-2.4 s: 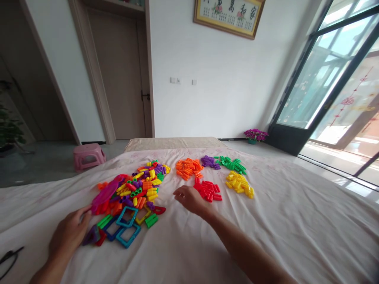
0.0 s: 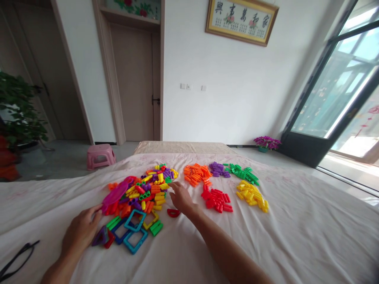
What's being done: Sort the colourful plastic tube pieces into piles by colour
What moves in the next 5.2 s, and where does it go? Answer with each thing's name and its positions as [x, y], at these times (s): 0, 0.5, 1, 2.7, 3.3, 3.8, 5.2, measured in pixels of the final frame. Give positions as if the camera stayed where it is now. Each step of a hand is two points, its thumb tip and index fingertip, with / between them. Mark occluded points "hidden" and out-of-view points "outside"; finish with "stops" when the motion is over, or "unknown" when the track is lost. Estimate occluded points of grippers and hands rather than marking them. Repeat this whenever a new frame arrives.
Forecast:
small yellow tube piece: hidden [170, 189] [182, 191] hidden hidden hidden hidden
yellow tube piece: [160, 198] [160, 198] [160, 198] [160, 198] [159, 198] [168, 195] hidden
right hand: [172, 194]/[167, 185] [174, 191]/[171, 190] [184, 193]/[181, 191] [190, 195]/[184, 192] [162, 205]/[162, 200] [174, 197]/[171, 195] [219, 181]/[218, 176]

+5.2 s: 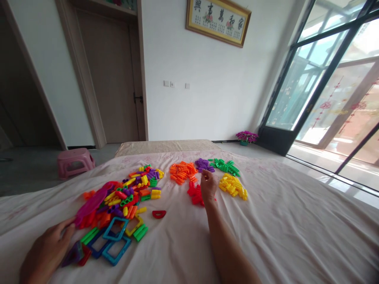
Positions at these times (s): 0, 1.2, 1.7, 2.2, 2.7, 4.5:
yellow tube piece: [156, 194] [175, 177] hidden hidden hidden hidden
right hand: [203, 176]/[202, 171] [176, 180]/[174, 177] [220, 181]/[221, 173] [207, 178]/[203, 174] [208, 176]/[205, 176] [179, 180]/[173, 178]

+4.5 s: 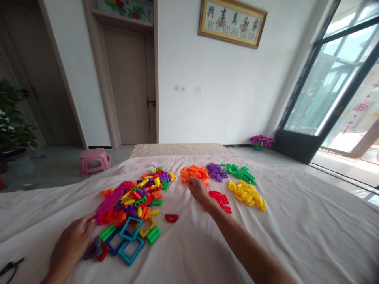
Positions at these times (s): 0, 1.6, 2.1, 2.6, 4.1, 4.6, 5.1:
green tube piece: [165, 186] [186, 180] hidden hidden hidden hidden hidden

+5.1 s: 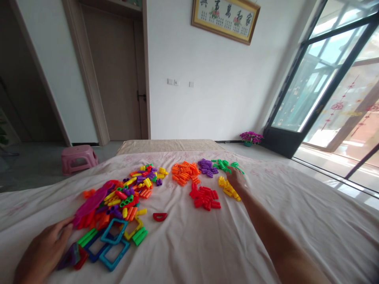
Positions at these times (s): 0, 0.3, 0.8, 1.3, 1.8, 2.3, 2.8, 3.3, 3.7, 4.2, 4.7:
magenta plastic plate: [92, 203] [92, 203] [92, 203] [92, 203] [92, 203] [92, 204] [86, 199] [94, 201] [64, 205] [29, 220] [51, 222]
green tube piece: [140, 236] [140, 236] [137, 236] [168, 202] hidden hidden hidden hidden hidden hidden hidden
right hand: [228, 172]/[227, 168] [192, 185]/[188, 184] [133, 250]/[141, 226] [169, 206]/[172, 205] unknown

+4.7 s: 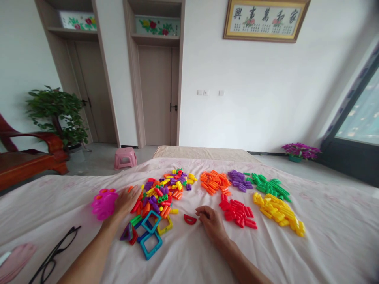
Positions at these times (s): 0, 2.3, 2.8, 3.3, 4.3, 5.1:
heap of mixed colourful plastic pieces: [158, 199] [171, 201] [167, 202] [166, 203] [161, 207] [163, 207]
left hand: [139, 193]/[142, 189] [184, 173]/[183, 169] [182, 182]/[180, 181] unknown
right hand: [201, 215]/[196, 211] [201, 214]/[195, 210] [202, 215]/[195, 209] [203, 213]/[198, 208] [200, 211]/[197, 204] [205, 218]/[202, 206]

